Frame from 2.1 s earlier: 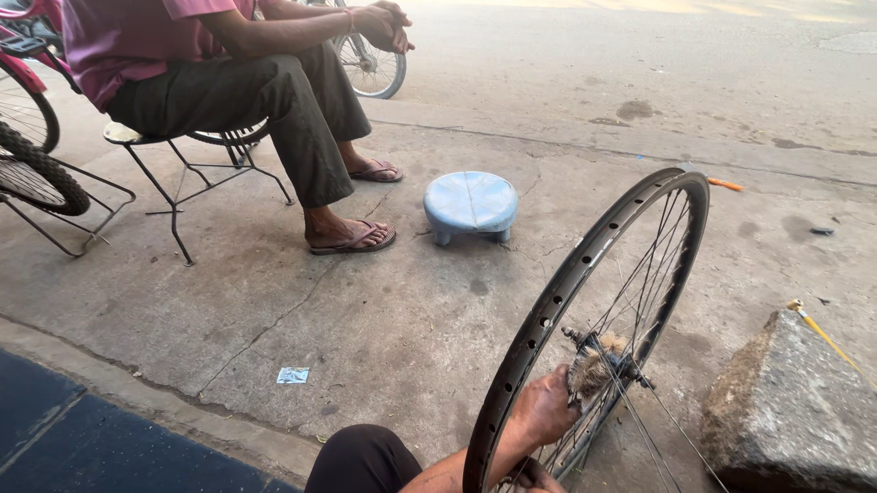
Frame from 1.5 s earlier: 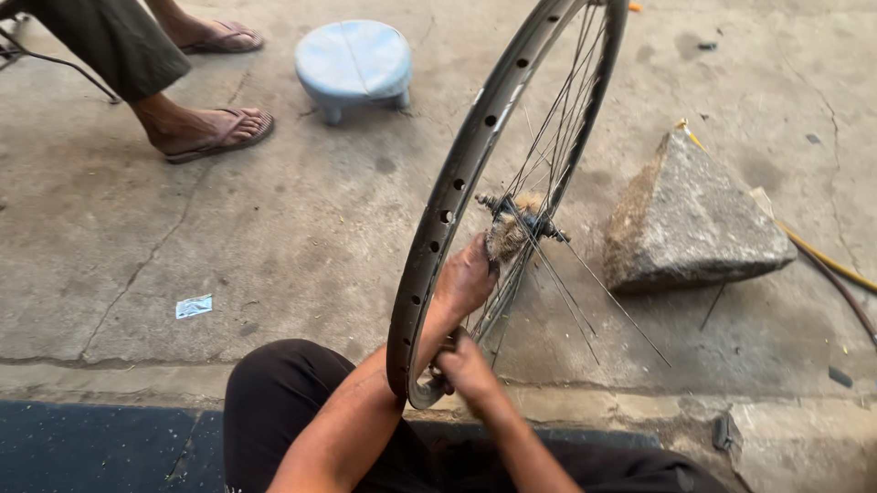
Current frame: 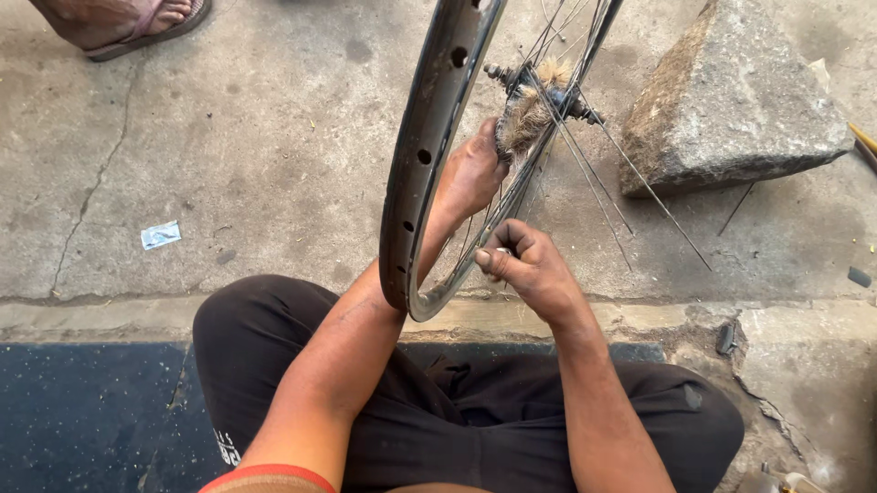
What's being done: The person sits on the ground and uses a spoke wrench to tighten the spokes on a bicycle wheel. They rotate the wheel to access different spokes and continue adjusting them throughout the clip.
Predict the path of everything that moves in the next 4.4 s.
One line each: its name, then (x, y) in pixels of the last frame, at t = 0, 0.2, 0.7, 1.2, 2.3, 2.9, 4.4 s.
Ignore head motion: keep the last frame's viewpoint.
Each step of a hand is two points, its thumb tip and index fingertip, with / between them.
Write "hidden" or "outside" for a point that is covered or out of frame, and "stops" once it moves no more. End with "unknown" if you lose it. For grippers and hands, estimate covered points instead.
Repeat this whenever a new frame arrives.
bicycle wheel without tire: (543, 99) (541, 96) (530, 92) (556, 108) (559, 103) (570, 100) (496, 65)
round metal spoke wrench: (499, 255) (543, 253) hidden hidden hidden hidden (484, 236)
left hand: (498, 159)/(492, 116) (499, 158)/(488, 113) (494, 158)/(479, 121) (509, 173)/(499, 123) (500, 187)/(506, 133) (530, 175)/(522, 159) (462, 165)/(460, 144)
right hand: (478, 254)/(485, 253) (555, 235)/(544, 230) (444, 286)/(448, 289) (459, 260)/(460, 245) (487, 250)/(482, 242) (479, 233)/(498, 189) (483, 198)/(471, 195)

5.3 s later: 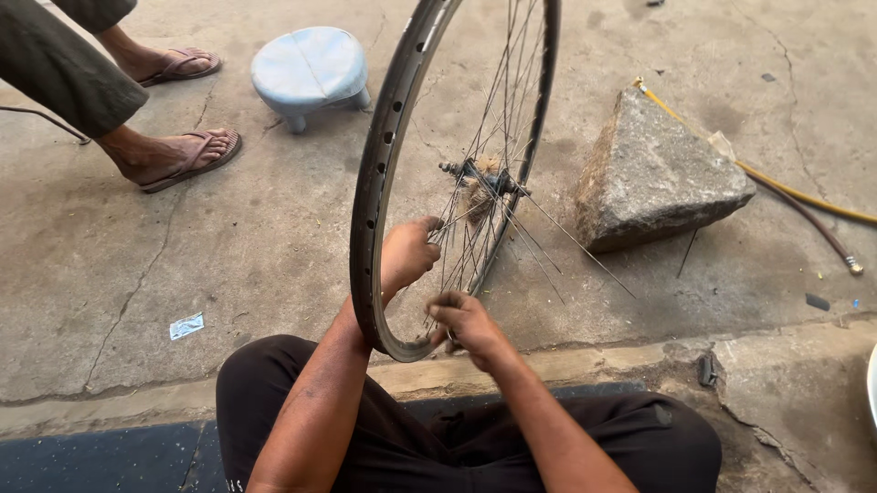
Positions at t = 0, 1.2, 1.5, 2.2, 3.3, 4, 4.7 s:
bicycle wheel without tire: (485, 181) (499, 190) (499, 191) (499, 191) (518, 196) (511, 202) (535, 204)
round metal spoke wrench: hidden (487, 311) (484, 310) (529, 306) hidden (545, 268) hidden
left hand: (433, 250)/(438, 220) (454, 264)/(443, 232) (455, 262)/(442, 244) (468, 263)/(445, 258) (477, 267)/(463, 266) (484, 188)/(488, 149) (480, 182)/(485, 180)
right hand: (433, 309)/(429, 308) (469, 284)/(460, 272) (470, 279)/(462, 270) (545, 269)/(510, 277) (566, 241)/(570, 222) (566, 235)/(555, 223) (576, 311)/(612, 248)

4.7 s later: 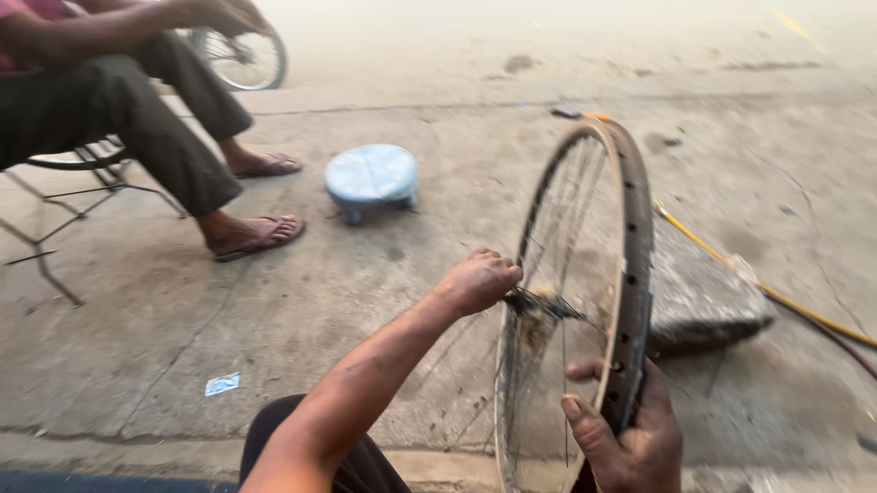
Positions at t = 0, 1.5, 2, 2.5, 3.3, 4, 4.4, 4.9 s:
bicycle wheel without tire: (545, 305) (492, 299) (500, 299) (501, 297) (532, 302) (535, 300) (520, 304) (522, 301)
thin metal spoke: hidden (329, 256) (376, 274) (250, 343) stops
left hand: (500, 282)/(506, 280) (458, 288)/(461, 287) (393, 294)/(400, 297) (497, 364)/(494, 323) (496, 343)/(491, 343) (476, 320)/(473, 318) (476, 319)/(463, 319) (446, 309)/(432, 305)
right hand: (572, 405)/(608, 350) (579, 428)/(622, 358) (608, 412)/(649, 345) (583, 415)/(627, 346) (625, 363)/(623, 318) (618, 349)/(618, 306) (607, 354)/(612, 311) (612, 354)/(612, 310)

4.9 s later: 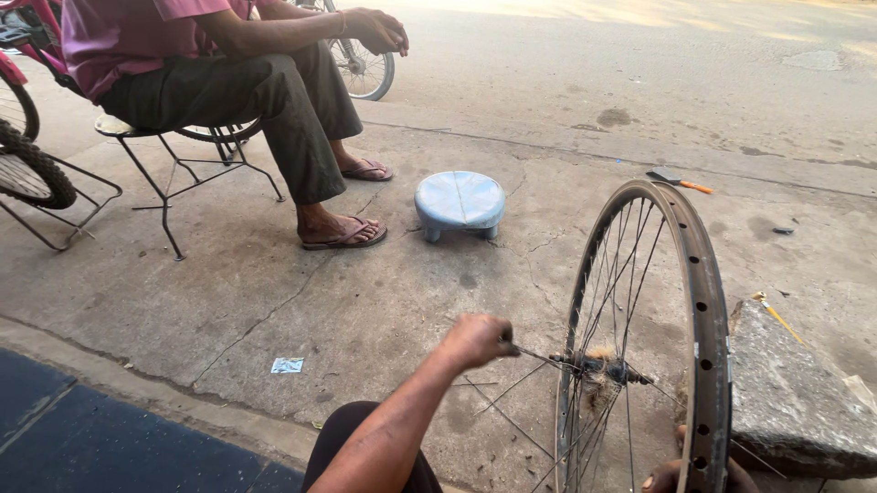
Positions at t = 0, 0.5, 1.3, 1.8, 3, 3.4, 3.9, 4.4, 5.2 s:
bicycle wheel without tire: (602, 370) (607, 369) (607, 374) (600, 373) (591, 385) (590, 388) (579, 368) (598, 397) (582, 374)
thin metal spoke: hidden hidden hidden hidden (610, 418) (621, 430) (656, 476) outside outside
left hand: (522, 357)/(507, 349) (509, 347)/(494, 342) (522, 349)/(514, 341) (508, 342)/(493, 338) (562, 411)/(562, 354) (560, 417)/(565, 353) (551, 400)/(554, 343) (574, 424)/(582, 363) (553, 402)/(564, 333)
right hand: (699, 456)/(703, 407) (705, 458)/(706, 406) outside/(706, 466) outside/(697, 463) (615, 436)/(623, 425) (625, 442)/(627, 449) outside (610, 428)/(618, 423) outside

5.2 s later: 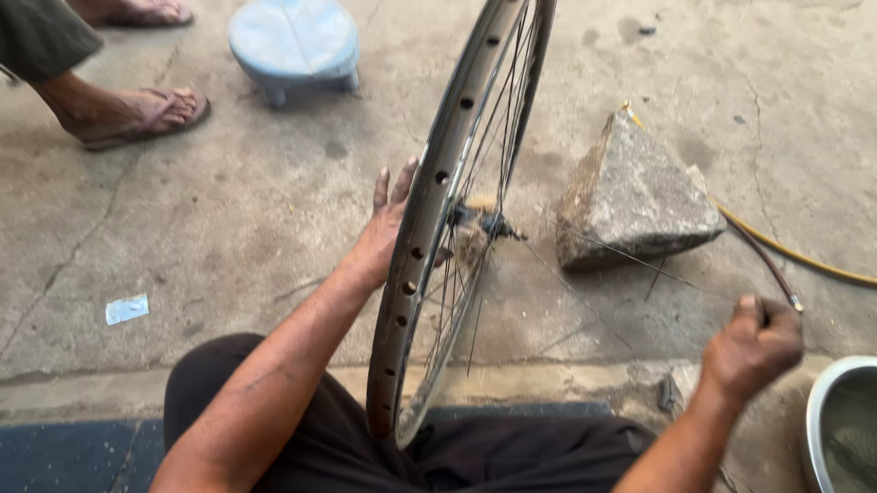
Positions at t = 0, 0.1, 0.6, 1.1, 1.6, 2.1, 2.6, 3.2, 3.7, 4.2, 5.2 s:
bicycle wheel without tire: (474, 222) (476, 220) (489, 231) (482, 227) (478, 219) (479, 212) (485, 216) (489, 222) (530, 244) (497, 243) hidden
left hand: (450, 257)/(450, 181) (448, 261)/(450, 190) (444, 252)/(451, 211) (449, 257)/(453, 192) (434, 253)/(449, 185) (446, 263)/(441, 188) (419, 238)/(446, 202) (413, 210)/(408, 210) (459, 242)/(437, 234) (435, 243)/(422, 239) (386, 198)/(374, 180)
right hand: (740, 298)/(739, 301) (728, 299)/(731, 302) (481, 333)/(483, 327) (421, 350)/(421, 346) (418, 338)/(421, 309) (433, 310)/(450, 269) (409, 341)/(411, 333) (358, 450)/(354, 422) (376, 472)/(354, 432) (365, 475)/(346, 440) unknown

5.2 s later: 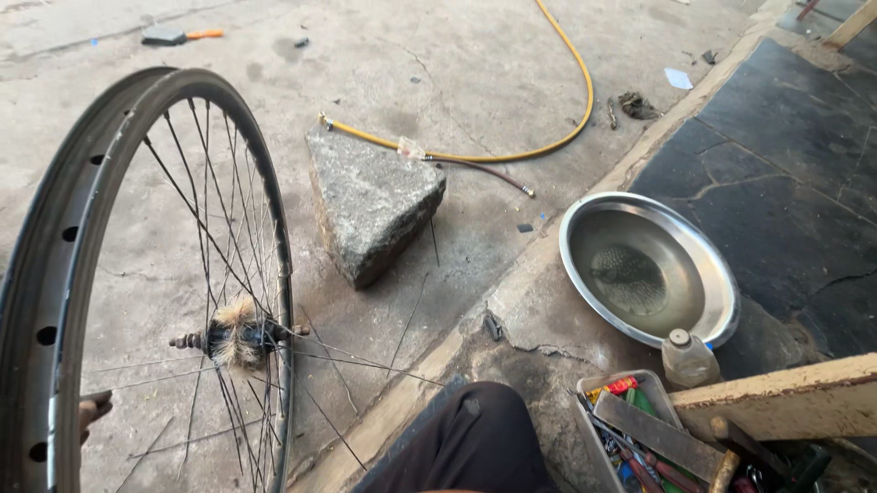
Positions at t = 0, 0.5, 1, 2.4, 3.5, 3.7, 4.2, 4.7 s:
bicycle wheel without tire: hidden hidden (242, 330) (262, 309) (248, 306) (261, 302) (256, 298) (250, 298)
left hand: (89, 374)/(59, 365) (189, 394)/(159, 363) (235, 393)/(185, 345) (234, 379)/(205, 326) (211, 346)/(220, 347) (222, 350)/(234, 355) (217, 357)/(212, 320) (231, 367)/(214, 314)

